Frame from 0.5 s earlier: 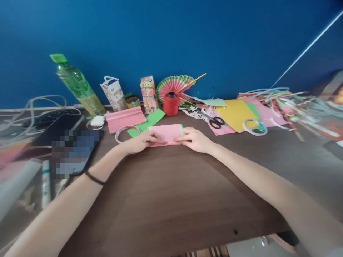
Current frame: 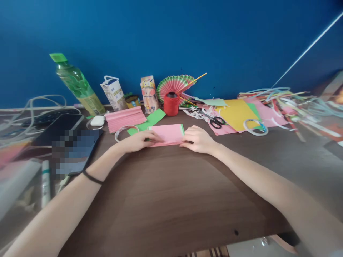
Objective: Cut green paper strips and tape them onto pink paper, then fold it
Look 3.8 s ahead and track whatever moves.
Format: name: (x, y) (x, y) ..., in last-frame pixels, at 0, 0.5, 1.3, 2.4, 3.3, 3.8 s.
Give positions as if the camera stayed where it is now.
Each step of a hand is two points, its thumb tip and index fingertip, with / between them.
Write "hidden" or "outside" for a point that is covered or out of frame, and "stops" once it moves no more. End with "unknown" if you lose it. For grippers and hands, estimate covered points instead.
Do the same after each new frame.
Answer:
pink paper sheet with green strip: (167, 135) (167, 132) (169, 132) (171, 151) stops
left hand: (155, 143)/(162, 143) (158, 139)/(160, 139) (152, 121)/(156, 120) (152, 138)/(151, 142) (152, 141)/(154, 143) (149, 143)/(152, 146)
right hand: (179, 145)/(185, 144) (182, 138)/(181, 140) (191, 122)/(184, 121) (183, 135)/(182, 138) (186, 136)/(185, 141) (187, 137)/(185, 141)

